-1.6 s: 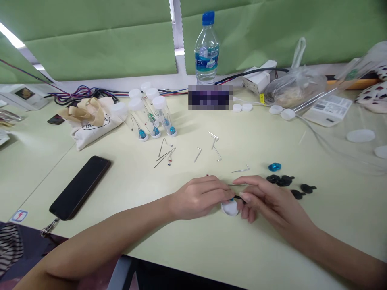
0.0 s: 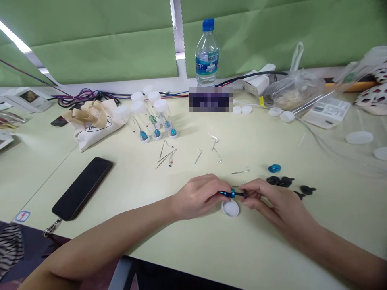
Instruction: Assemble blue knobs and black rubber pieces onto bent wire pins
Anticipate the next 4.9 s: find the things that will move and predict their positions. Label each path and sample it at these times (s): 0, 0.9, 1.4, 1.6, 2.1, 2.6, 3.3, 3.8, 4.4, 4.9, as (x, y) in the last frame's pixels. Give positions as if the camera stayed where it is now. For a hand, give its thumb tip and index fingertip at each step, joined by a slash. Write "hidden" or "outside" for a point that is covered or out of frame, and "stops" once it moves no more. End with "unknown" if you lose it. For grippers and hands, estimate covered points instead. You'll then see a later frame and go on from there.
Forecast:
blue metal knob: (229, 194) (228, 191) (226, 186) stops
black round-headed screw piece: (242, 194) (240, 190) (239, 186) stops
left hand: (199, 201)/(203, 197) (198, 197)/(201, 193) (198, 194)/(199, 189) stops
right hand: (211, 199)/(208, 198) (215, 195)/(208, 192) (220, 195)/(213, 193) (226, 193)/(208, 180) (226, 196)/(208, 183) (233, 199)/(211, 178) (236, 202)/(209, 178) (238, 203)/(209, 178) stops

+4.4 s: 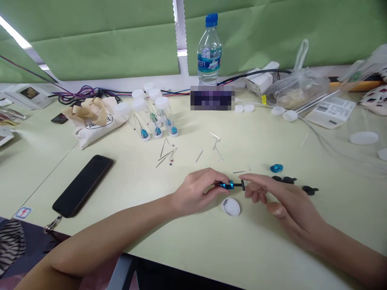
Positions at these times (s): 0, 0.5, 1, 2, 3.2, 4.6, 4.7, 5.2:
right hand: (242, 204)/(211, 179) (243, 203)/(211, 179) (248, 207)/(211, 180) (246, 206)/(211, 179) (245, 203)/(210, 178) (250, 207)/(211, 179) (246, 206)/(210, 180) (248, 205)/(211, 179)

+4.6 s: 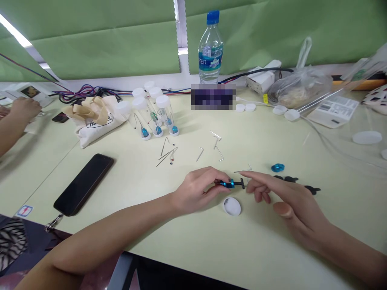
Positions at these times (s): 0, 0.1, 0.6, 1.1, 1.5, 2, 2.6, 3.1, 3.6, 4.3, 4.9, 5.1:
blue metal knob: (229, 184) (229, 184) (229, 184) (229, 184) (229, 184) (229, 183) (229, 183) (229, 183) (232, 188) (240, 188) (240, 183) (241, 183)
black round-headed screw piece: (241, 184) (241, 184) (241, 184) (241, 183) (241, 184) (241, 183) (241, 182) (241, 183) (241, 188) (250, 188) (251, 183) (252, 183)
left hand: (199, 192)/(200, 186) (198, 192)/(200, 186) (199, 192)/(200, 186) (199, 191)/(200, 186) (199, 191)/(200, 186) (200, 192)/(199, 185) (200, 191)/(200, 185) (199, 192)/(200, 186) (200, 193)/(202, 191) (197, 187)/(199, 185) (195, 183)/(195, 181) (195, 183)/(196, 180)
right hand: (252, 207)/(213, 178) (248, 205)/(211, 180) (249, 205)/(212, 179) (250, 206)/(212, 177) (249, 206)/(213, 176) (252, 208)/(212, 176) (250, 209)/(211, 178) (251, 210)/(212, 178) (211, 192)/(204, 189) (211, 189)/(202, 185) (206, 188)/(202, 177) (206, 187)/(202, 179)

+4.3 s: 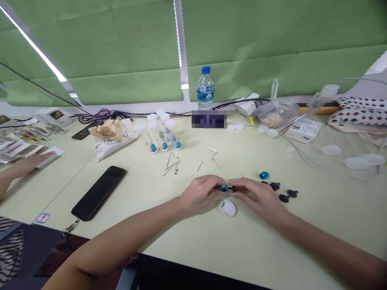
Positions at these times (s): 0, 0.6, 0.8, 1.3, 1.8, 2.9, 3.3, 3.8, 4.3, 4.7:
blue metal knob: (224, 188) (224, 185) (225, 185) (226, 186) (229, 183) (225, 176) (225, 175) (216, 167) (212, 168) (203, 168)
black round-headed screw piece: (232, 189) (232, 185) (233, 185) (233, 185) (236, 183) (232, 176) (233, 174) (222, 168) (220, 170) (209, 167)
left hand: (193, 191)/(194, 189) (190, 187)/(191, 186) (190, 187)/(191, 185) (192, 190)/(191, 186) (193, 190)/(191, 186) (198, 188)/(195, 182) (193, 182)/(192, 181) (187, 174)/(187, 176) (186, 176)/(188, 177) (183, 174)/(187, 173)
right hand: (204, 192)/(197, 190) (200, 191)/(196, 183) (200, 190)/(197, 185) (201, 190)/(198, 186) (201, 189)/(198, 185) (202, 185)/(199, 183) (201, 184)/(199, 182) (195, 176)/(192, 172) (194, 180)/(193, 181) (192, 179)/(193, 171)

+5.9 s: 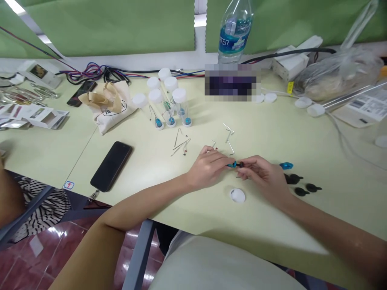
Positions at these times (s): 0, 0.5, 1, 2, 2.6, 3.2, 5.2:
blue metal knob: (233, 165) (233, 164) (230, 161) (228, 162) (234, 168) (236, 169) (244, 165)
black round-headed screw piece: (241, 164) (241, 164) (238, 161) (235, 162) (243, 170) (245, 172) (254, 165)

